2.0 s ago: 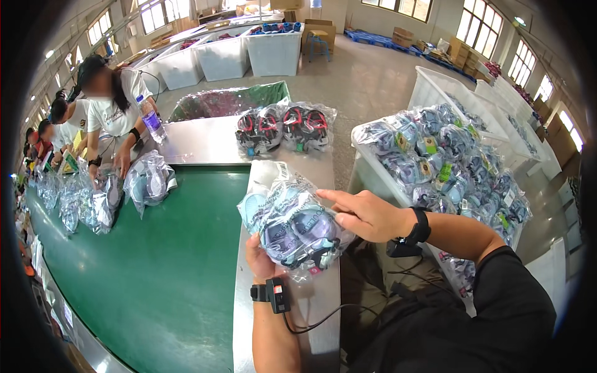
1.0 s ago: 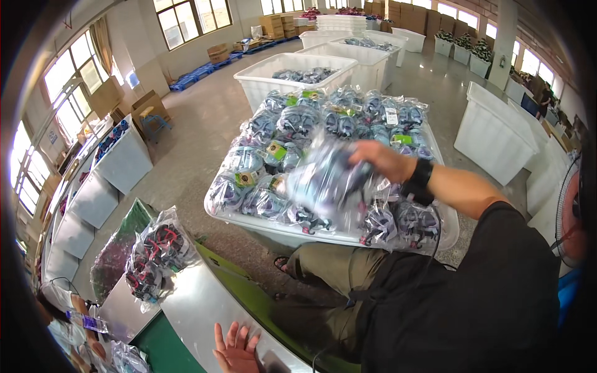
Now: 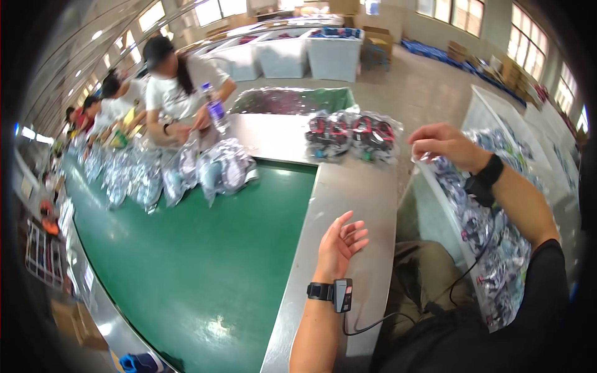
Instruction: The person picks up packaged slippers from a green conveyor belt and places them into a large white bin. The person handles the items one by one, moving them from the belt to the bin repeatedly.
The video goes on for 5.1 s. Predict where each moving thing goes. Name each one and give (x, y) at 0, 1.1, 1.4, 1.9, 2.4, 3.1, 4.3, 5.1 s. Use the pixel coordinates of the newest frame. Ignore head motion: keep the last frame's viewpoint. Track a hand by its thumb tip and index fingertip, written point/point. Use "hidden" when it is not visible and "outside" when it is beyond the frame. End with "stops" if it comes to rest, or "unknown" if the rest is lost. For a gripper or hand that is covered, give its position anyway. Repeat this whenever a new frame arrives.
bagged pair of light blue and purple slippers: (227, 169) (248, 198) (326, 217) (337, 226) (355, 232) (422, 243) hidden hidden
left hand: (336, 221)/(351, 214) (246, 239)/(269, 216) (282, 222)/(308, 203) (304, 229)/(319, 208) (328, 229)/(339, 212) (331, 221)/(350, 215) (316, 221)/(334, 216) (260, 227)/(271, 217)
right hand: (418, 143)/(411, 147) (273, 187)/(266, 158) (344, 216)/(342, 195) (371, 234)/(373, 202) (398, 227)/(382, 202) (435, 221)/(423, 219) (529, 201)/(525, 199) (227, 151)/(238, 156)

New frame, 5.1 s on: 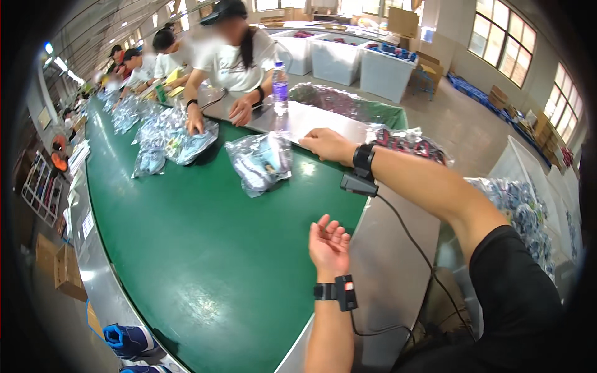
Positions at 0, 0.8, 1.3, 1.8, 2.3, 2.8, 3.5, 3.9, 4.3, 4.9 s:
bagged pair of light blue and purple slippers: (260, 161) (275, 188) (376, 210) (392, 224) (416, 231) (493, 209) (503, 185) (500, 184) (503, 183) (490, 176)
left hand: (314, 224)/(327, 217) (295, 232)/(313, 221) (325, 225)/(351, 207) (335, 235)/(356, 214) (357, 231)/(378, 224) (362, 224)/(379, 225) (357, 228)/(372, 228) stops
right hand: (301, 139)/(308, 147) (297, 182)/(298, 162) (394, 219)/(407, 192) (409, 237)/(420, 223) (420, 249)/(424, 211) (496, 214)/(491, 215) (494, 200)/(498, 203) (494, 184)/(513, 192) (494, 188)/(513, 195) (504, 177)/(498, 165)

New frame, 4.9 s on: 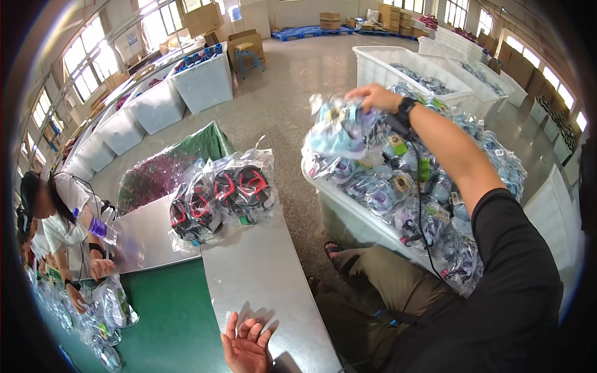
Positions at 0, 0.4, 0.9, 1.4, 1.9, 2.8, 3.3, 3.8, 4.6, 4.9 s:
bagged pair of light blue and purple slippers: (343, 129) (341, 163) (343, 164) (340, 166) (353, 140) (340, 155) (335, 162) stops
left hand: (221, 333)/(237, 312) (222, 333)/(237, 313) (220, 332)/(236, 312) (219, 333)/(236, 312) (222, 332)/(236, 311) (222, 329)/(235, 309) (221, 329)/(235, 312) (219, 327)/(233, 311) (226, 320)/(238, 302) (209, 324)/(218, 310)
right hand: (368, 107)/(351, 99) (335, 145)/(334, 131) (334, 166)/(329, 145) (336, 164)/(328, 141) (345, 119)/(350, 104) (361, 133)/(366, 141) (332, 150)/(326, 139) (331, 152)/(326, 139) (224, 275)/(218, 261) (162, 282)/(164, 260)

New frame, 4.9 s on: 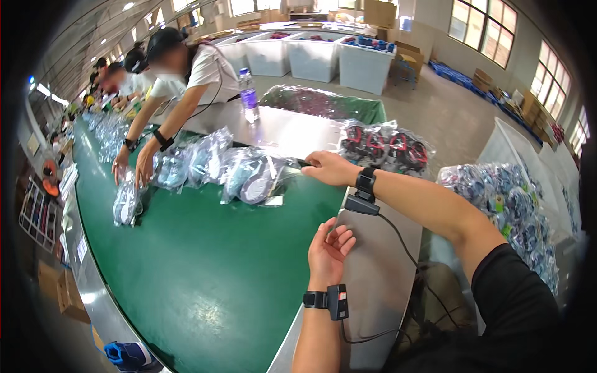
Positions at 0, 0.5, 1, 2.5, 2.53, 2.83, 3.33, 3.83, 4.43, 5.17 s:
bagged pair of light blue and purple slippers: (254, 177) (253, 181) (372, 223) (488, 219) (488, 219) (488, 218) hidden hidden hidden (483, 216)
bagged pair of light blue and purple slippers: (209, 157) (209, 157) (209, 157) (209, 157) (209, 157) (209, 157) (209, 157) (209, 157) (241, 178) (396, 248)
left hand: (320, 227)/(334, 221) (286, 236)/(301, 227) (321, 235)/(344, 217) (385, 253)/(388, 243) (385, 254)/(389, 243) (387, 254)/(390, 242) (386, 245)/(391, 237) (298, 225)/(313, 218) (280, 233)/(298, 221) (352, 233)/(377, 224)
right hand: (302, 171)/(309, 159) (264, 172)/(286, 155) (405, 230)/(389, 212) (492, 224)/(490, 226) (492, 225)/(490, 227) (493, 225)/(489, 229) (488, 189)/(485, 185) (275, 149)/(285, 152) (260, 180)/(259, 167) (441, 236)/(429, 219)

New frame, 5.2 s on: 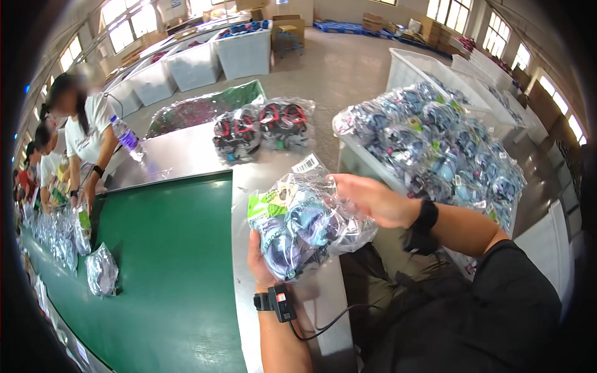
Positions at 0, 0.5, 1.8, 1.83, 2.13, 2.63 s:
bagged pair of light blue and purple slippers: (306, 222) (406, 202) (432, 188) (430, 188) (422, 187) (422, 187)
left hand: (253, 228)/(277, 206) (270, 225)/(295, 214) (268, 223)/(287, 216) (267, 224)/(286, 216) (261, 225)/(281, 217) (256, 224)/(276, 215)
right hand: (340, 194)/(328, 178) (436, 181)/(414, 176) (466, 178)/(465, 176) (462, 180)/(461, 176) (385, 257)/(377, 254) (360, 258)/(355, 261)

